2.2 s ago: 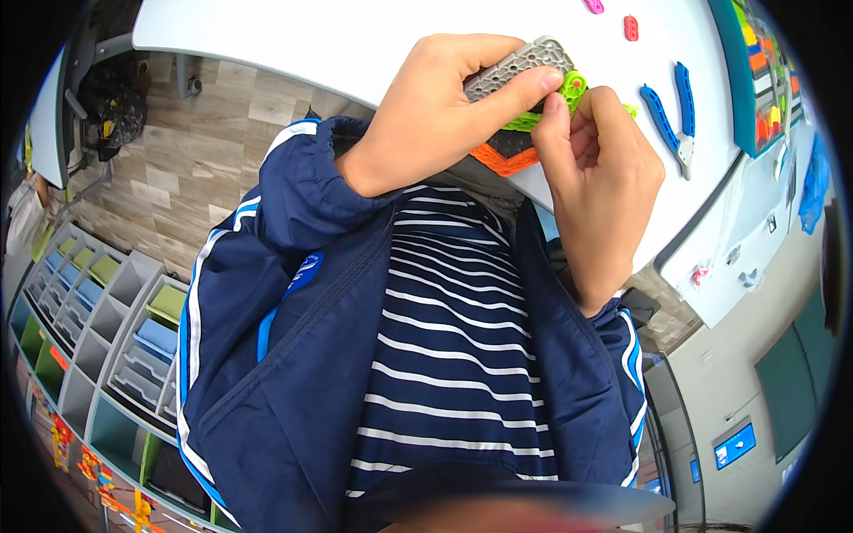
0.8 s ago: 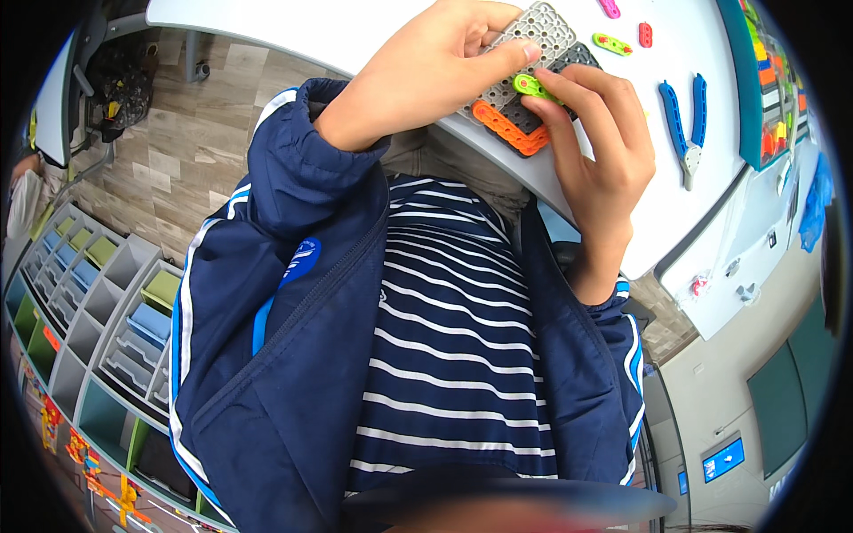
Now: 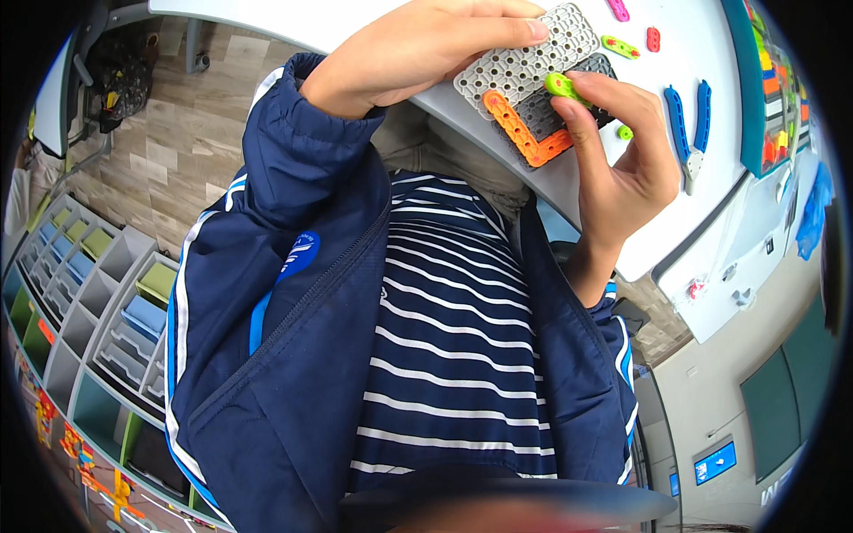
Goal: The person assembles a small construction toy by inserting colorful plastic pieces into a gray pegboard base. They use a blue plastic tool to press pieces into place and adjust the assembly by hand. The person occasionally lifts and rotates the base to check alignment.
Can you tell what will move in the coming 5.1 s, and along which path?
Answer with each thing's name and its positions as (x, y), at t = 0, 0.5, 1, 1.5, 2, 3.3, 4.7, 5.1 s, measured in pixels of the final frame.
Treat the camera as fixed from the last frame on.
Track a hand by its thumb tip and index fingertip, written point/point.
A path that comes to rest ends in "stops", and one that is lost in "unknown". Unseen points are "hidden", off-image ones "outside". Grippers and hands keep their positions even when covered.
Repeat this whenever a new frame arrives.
gray pegboard base with orange bracket: (536, 83) (540, 84) (537, 90) (553, 92) (564, 115) (546, 105) (540, 109) (538, 111)
short green beam with red pins: (566, 89) (570, 90) (539, 87) (537, 116) (546, 133) (543, 112) (532, 115) (535, 115)
short green beam with red pins: (620, 47) (620, 47) (620, 47) (620, 47) (620, 47) (620, 47) (651, 87) (595, 108)
left hand: (548, 27)/(575, 55) (558, 30)/(576, 63) (571, 68)/(584, 74) (534, 120)/(567, 68) (512, 141)/(559, 81) (550, 115)/(568, 80) (538, 106)/(557, 66) (540, 107)/(558, 64)
right hand: (558, 98)/(584, 81) (561, 103)/(583, 86) (549, 103)/(554, 87) (557, 133)/(627, 67) (556, 146)/(626, 90) (654, 126)/(680, 114) (659, 84)/(656, 58) (601, 105)/(604, 75)

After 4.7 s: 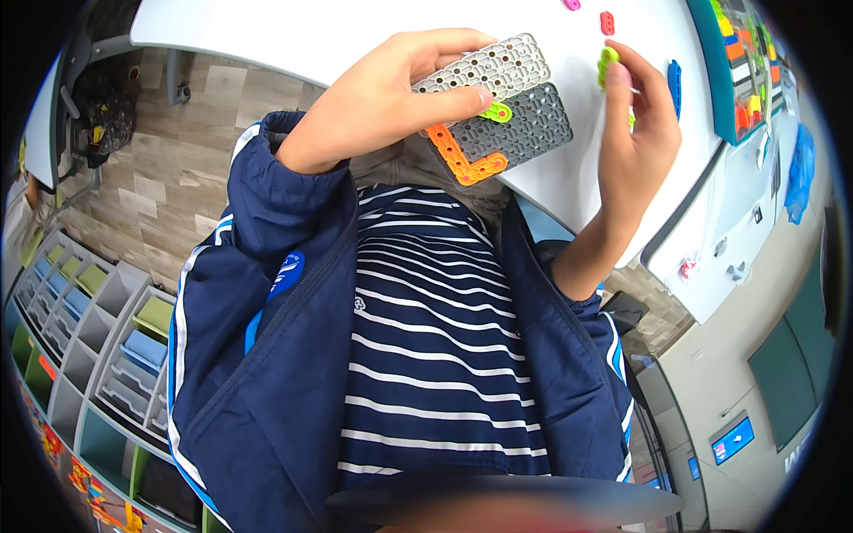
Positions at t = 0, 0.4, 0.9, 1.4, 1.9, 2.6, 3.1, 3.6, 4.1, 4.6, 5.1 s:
gray pegboard base with orange bracket: (500, 104) (499, 107) (496, 106) (499, 98) (503, 105) (504, 103) (509, 117) (508, 131) (510, 141) (513, 101) (530, 100)
short green beam with red pins: (493, 111) (497, 111) (498, 115) (480, 109) (484, 123) (481, 124) (477, 130) (476, 143) (478, 148) (478, 114) (494, 118)
short green beam with red pins: (606, 67) (549, 92) (536, 103) (532, 101) (538, 113) (540, 114) (543, 135) (537, 150) (538, 159) (552, 116) (538, 104)
left hand: (496, 101)/(513, 61) (499, 102)/(515, 59) (504, 107)/(523, 64) (525, 130)/(528, 79) (524, 133)/(528, 80) (521, 134)/(520, 84) (516, 142)/(513, 104) (517, 156)/(519, 121) (516, 165)/(520, 132) (530, 134)/(524, 67) (514, 58)/(519, 59)
right hand: (616, 64)/(611, 40) (558, 92)/(557, 62) (549, 97)/(542, 71) (543, 96)/(542, 72) (543, 116)/(555, 66) (542, 117)/(564, 72) (519, 139)/(559, 81) (507, 161)/(554, 107) (504, 176)/(550, 119) (589, 159)/(596, 70) (550, 114)/(555, 88)

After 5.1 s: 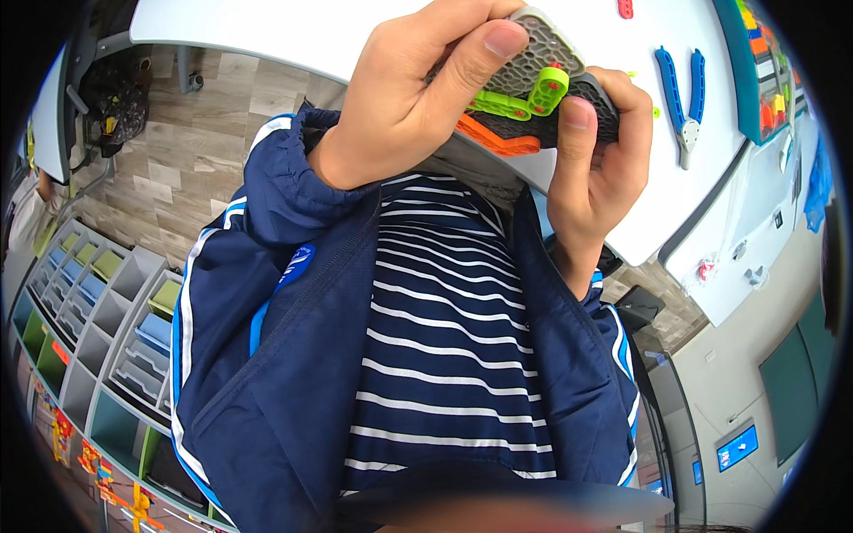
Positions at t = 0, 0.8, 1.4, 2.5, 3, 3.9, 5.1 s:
gray pegboard base with orange bracket: (540, 85) (538, 93) (545, 96) (543, 95) (592, 119) (553, 129) (551, 152)
short green beam with red pins: (501, 105) (506, 118) (515, 116) (526, 121) hidden hidden (482, 157)
short green beam with red pins: (548, 91) (549, 104) (558, 98) (566, 95) (574, 137) (533, 127) (532, 161)
left hand: (519, 39)/(529, 42) (515, 55)/(519, 55) (530, 49)/(528, 55) (531, 55)/(526, 65) (558, 118)/(559, 102) (552, 183)/(530, 63) (540, 221)/(534, 162)
right hand: (562, 101)/(568, 73) (555, 120)/(605, 52) (570, 99)/(565, 65) (531, 106)/(578, 92) (539, 137)/(584, 140) (517, 157)/(547, 126) (504, 185)/(543, 156)

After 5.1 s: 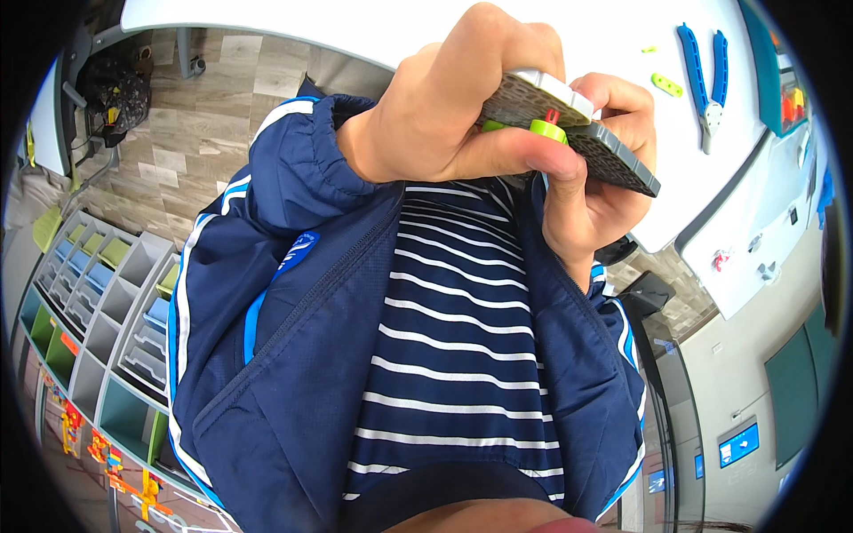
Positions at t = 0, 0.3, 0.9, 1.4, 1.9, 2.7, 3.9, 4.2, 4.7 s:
gray pegboard base with orange bracket: (570, 123) (573, 126) (573, 143) (581, 138) (583, 142) (581, 158) (574, 83) (513, 41) (509, 7)
short green beam with red pins: (493, 127) (496, 125) (505, 140) (522, 134) (526, 142) (531, 155) (563, 81) (517, 47) outside
short green beam with red pins: (549, 132) (554, 131) (546, 152) (558, 148) (565, 153) (563, 169) (613, 67) (558, 34) outside
left hand: (558, 199)/(551, 135) (570, 188)/(565, 88) (554, 190)/(510, 137) (555, 209)/(584, 97) (558, 210)/(585, 112) (529, 236)/(582, 138) (612, 56)/(603, 34) (528, 43)/outside (480, 24)/outside
right hand: (519, 158)/(562, 127) (519, 152)/(564, 129) (522, 174)/(554, 135) (551, 169)/(578, 136) (556, 178)/(574, 137) (554, 201)/(576, 150) (590, 89)/(614, 74) (661, 92)/(686, 85) (635, 83)/(653, 66)

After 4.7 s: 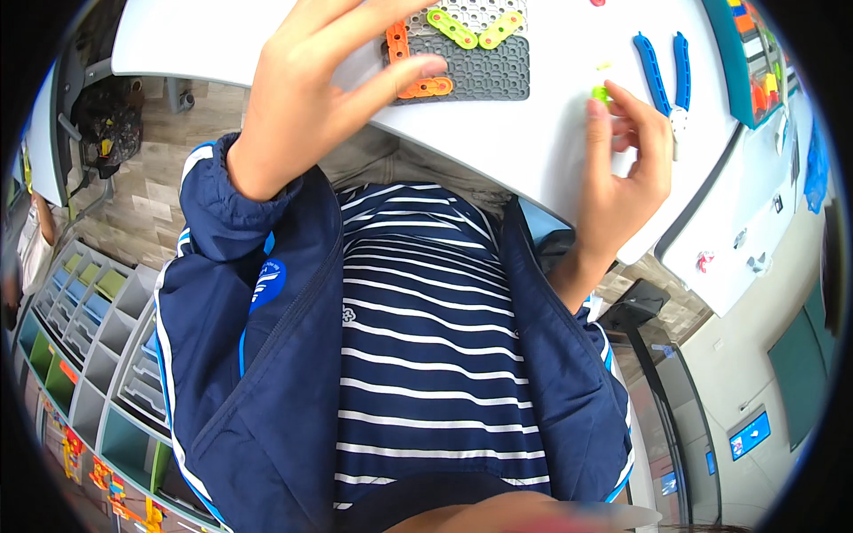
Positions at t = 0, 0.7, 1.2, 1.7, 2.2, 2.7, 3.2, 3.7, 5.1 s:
short green beam: (601, 95) (483, 65) (481, 63) (481, 66) (480, 68) (482, 71) (473, 65) (475, 65) (477, 74)
left hand: (433, 67)/outside (440, 84)/(456, 29) (442, 82)/(454, 32) (434, 83)/(449, 32) (435, 81)/(449, 33) stops
right hand: (592, 102)/(608, 82) (476, 99)/(497, 73) (484, 104)/(484, 73) (486, 104)/(494, 74) (481, 104)/(490, 71) (477, 100)/(493, 75) (475, 99)/(484, 69) (477, 98)/(486, 64) (483, 106)/(486, 84)

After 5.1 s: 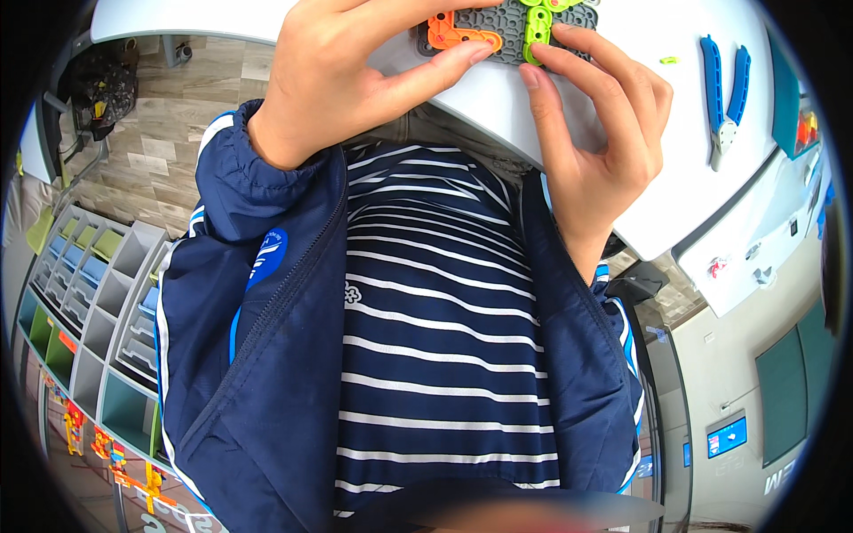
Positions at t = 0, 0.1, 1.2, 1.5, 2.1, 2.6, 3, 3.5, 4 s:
short green beam: (537, 35) (538, 29) (540, 26) (599, 33) (659, 44) (706, 59) stops
right hand: (530, 69)/(540, 46) (531, 64)/(539, 42) (516, 49)/(563, 32) (588, 51)/(619, 54) outside (663, 17)/(684, 1) (632, 22)/(653, 6) (754, 116)/(764, 117) unknown

